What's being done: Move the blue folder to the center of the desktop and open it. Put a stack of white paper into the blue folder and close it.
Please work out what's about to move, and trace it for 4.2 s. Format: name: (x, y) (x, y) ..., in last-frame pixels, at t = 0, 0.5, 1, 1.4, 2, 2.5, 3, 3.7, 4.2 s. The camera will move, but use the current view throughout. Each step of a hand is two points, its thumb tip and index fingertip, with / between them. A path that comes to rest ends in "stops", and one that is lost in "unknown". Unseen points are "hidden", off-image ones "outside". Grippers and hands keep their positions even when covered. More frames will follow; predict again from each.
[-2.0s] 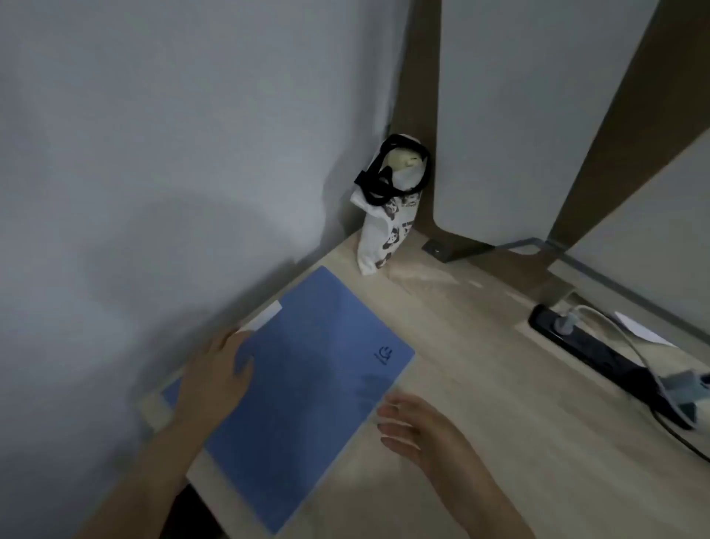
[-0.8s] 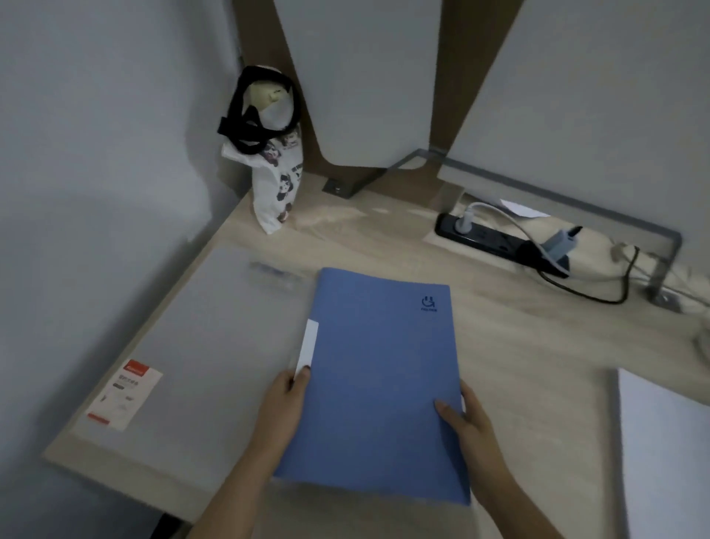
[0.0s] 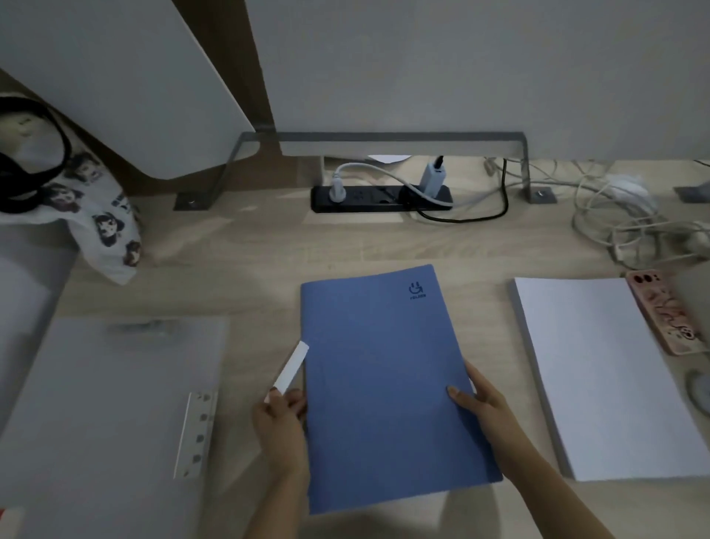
blue folder: (388, 383) (415, 376) (430, 375) (374, 385) (331, 387) (368, 376) (373, 371) (375, 366) (374, 361)
white label strip: (288, 370) (312, 330) (295, 347) (295, 347) hidden hidden hidden hidden hidden
left hand: (273, 388)/(297, 394) (311, 359)/(305, 335) (381, 381)/(355, 348) (330, 350)/(342, 321) (219, 402)/(207, 352) (354, 413)/(348, 394) (380, 397)/(384, 356) (405, 427)/(374, 361) (409, 423)/(375, 358)
right hand: (447, 384)/(445, 354) (481, 386)/(481, 353) (484, 361)/(475, 348) (330, 407)/(329, 351) (348, 447)/(346, 393) (406, 429)/(417, 365) (411, 427)/(421, 365) (462, 404)/(490, 355) (454, 381)/(479, 359)

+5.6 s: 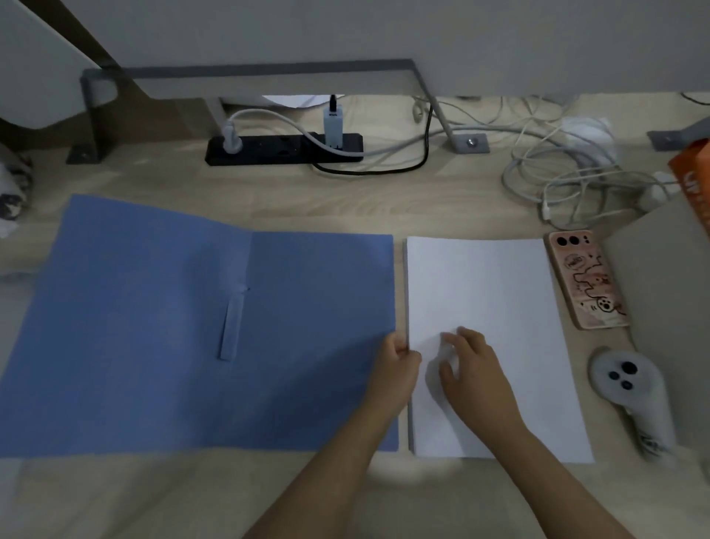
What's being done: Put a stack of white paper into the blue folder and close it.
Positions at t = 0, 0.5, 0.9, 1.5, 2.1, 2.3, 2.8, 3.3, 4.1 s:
blue folder: (222, 333) (222, 333) (222, 333) (222, 333) (222, 333) (222, 333) (222, 333) (222, 333) (221, 319)
thin stack of white paper: (490, 342) (494, 344) (502, 345) (503, 345) (503, 345) (505, 345) (491, 346) (377, 338) (331, 334)
left hand: (415, 356)/(418, 347) (408, 343)/(426, 350) (428, 344)/(441, 334) (428, 347)/(440, 335) (431, 348)/(445, 334) (426, 349)/(437, 339) (433, 345)/(425, 325) (299, 341)/(306, 322) (187, 434)/(199, 444)
right hand: (442, 363)/(445, 336) (421, 348)/(443, 324) (440, 342)/(443, 325) (444, 345)/(440, 328) (441, 345)/(439, 328) (450, 349)/(443, 358) (475, 349)/(475, 326) (427, 399)/(419, 379) (358, 388)/(357, 373)

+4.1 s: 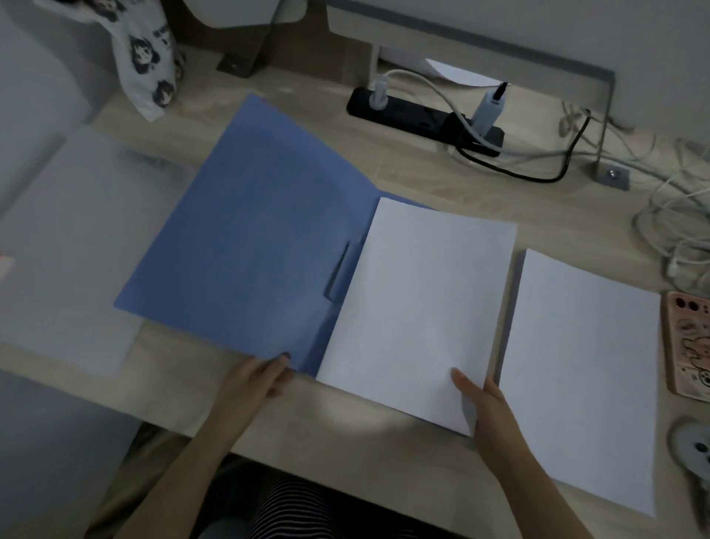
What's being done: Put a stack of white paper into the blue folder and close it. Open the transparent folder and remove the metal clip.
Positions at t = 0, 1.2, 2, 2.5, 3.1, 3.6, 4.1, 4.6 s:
blue folder: (305, 261) (324, 262) (413, 308) (406, 312) (411, 326) (319, 296) (313, 300) (312, 297)
thin stack of white paper: (422, 311) (413, 308) hidden hidden hidden (396, 314) stops
left hand: (286, 355)/(295, 367) (288, 367)/(298, 387) (341, 328)/(343, 325) (335, 334)/(341, 327) (318, 313)/(313, 333) (268, 208)/(289, 228) (199, 222)/(200, 203) (232, 236)/(291, 247)
right hand: (450, 369)/(450, 355) (443, 355)/(443, 343) (483, 341)/(445, 341) (461, 353)/(459, 354) (482, 333)/(463, 344) (289, 320)/(285, 285) (337, 317)/(326, 286) (353, 313)/(341, 290)

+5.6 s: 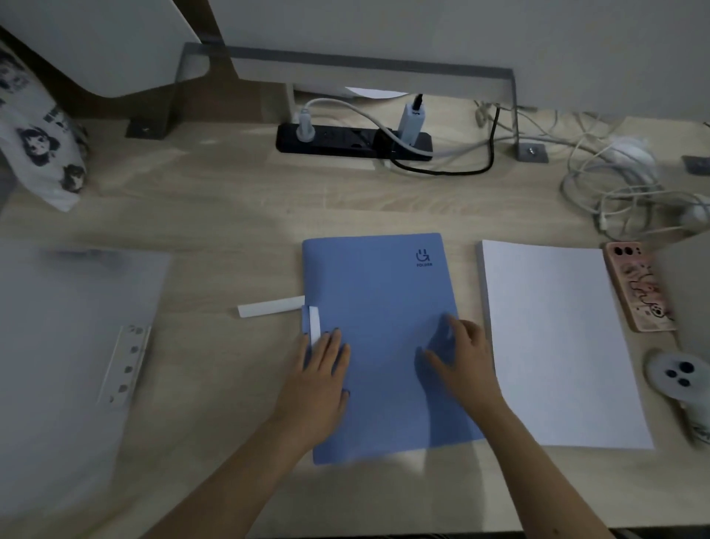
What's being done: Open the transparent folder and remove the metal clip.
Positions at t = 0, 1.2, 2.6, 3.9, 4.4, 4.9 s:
blue folder: (385, 342) (352, 346) (301, 333) (228, 316) stops
white label strip: (272, 307) (272, 307) (233, 290) (191, 313) stops
transparent folder with metal clips: (55, 367) (55, 367) (55, 367) (59, 381) (36, 380) (138, 323)
left hand: (344, 395)/(331, 375) (296, 328)/(307, 335) (250, 289)/(256, 300) outside outside outside/(17, 323)
right hand: (423, 349)/(447, 313) (422, 337)/(438, 324) (369, 335)/(369, 321) (131, 388)/(126, 370) (102, 391)/(134, 337) (219, 322)/(237, 279)

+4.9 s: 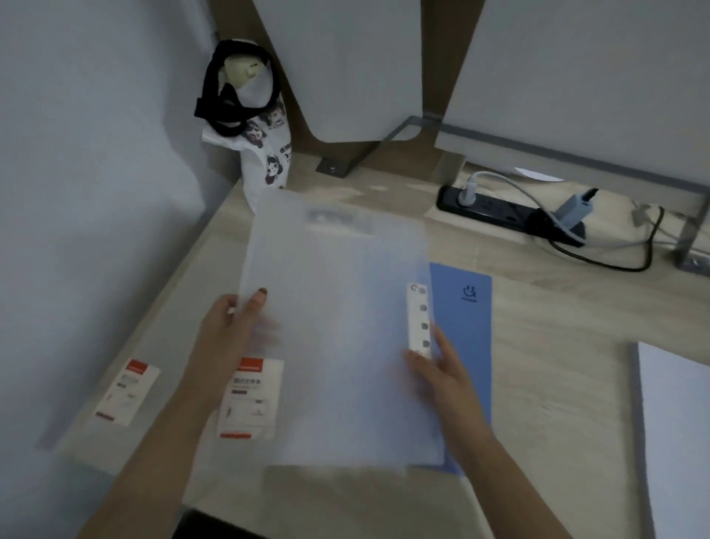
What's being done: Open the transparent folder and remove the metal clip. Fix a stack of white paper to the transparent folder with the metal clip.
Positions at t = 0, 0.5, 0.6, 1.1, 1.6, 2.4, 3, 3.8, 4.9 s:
transparent folder with metal clips: (333, 333) (510, 392) (517, 397) (526, 383) (426, 361) (423, 368) (424, 365) (425, 361) (429, 360)
left hand: (262, 289)/(263, 308) (452, 385)/(438, 356) (458, 393)/(445, 358) (535, 321)/(508, 310) (293, 302)/(306, 305) (268, 357)/(276, 356) (272, 347)/(280, 355) (277, 242)/(298, 284) (312, 277)/(300, 262)
right hand: (406, 355)/(421, 320) (589, 434)/(600, 402) (600, 430)/(606, 397) (571, 346)/(544, 317) (415, 372)/(437, 327) (400, 388)/(444, 333) (406, 387)/(439, 333) (407, 381)/(441, 333) (428, 365)/(441, 337)

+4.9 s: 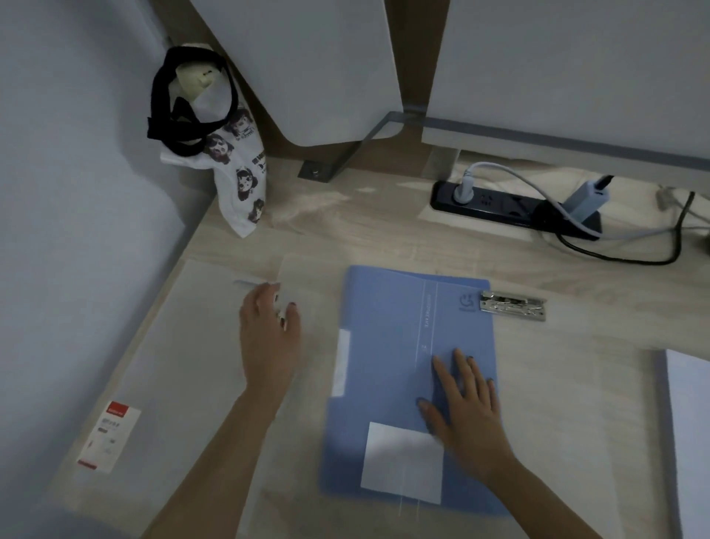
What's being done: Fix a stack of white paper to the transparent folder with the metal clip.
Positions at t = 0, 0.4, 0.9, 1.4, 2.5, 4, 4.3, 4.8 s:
transparent folder with metal clips: (419, 389) (419, 391) (420, 390) (415, 393) (404, 381) stops
thick stack of white paper: (690, 439) (690, 439) (690, 439) (690, 439) (690, 439) outside stops
left hand: (289, 303)/(277, 286) (447, 347)/(432, 321) (448, 346)/(433, 311) (444, 345)/(433, 310) (628, 454)/(621, 427) outside outside outside
right hand: (420, 394)/(437, 354) (488, 324)/(498, 296) (493, 310)/(486, 291) (561, 302)/(557, 298) outside outside outside outside

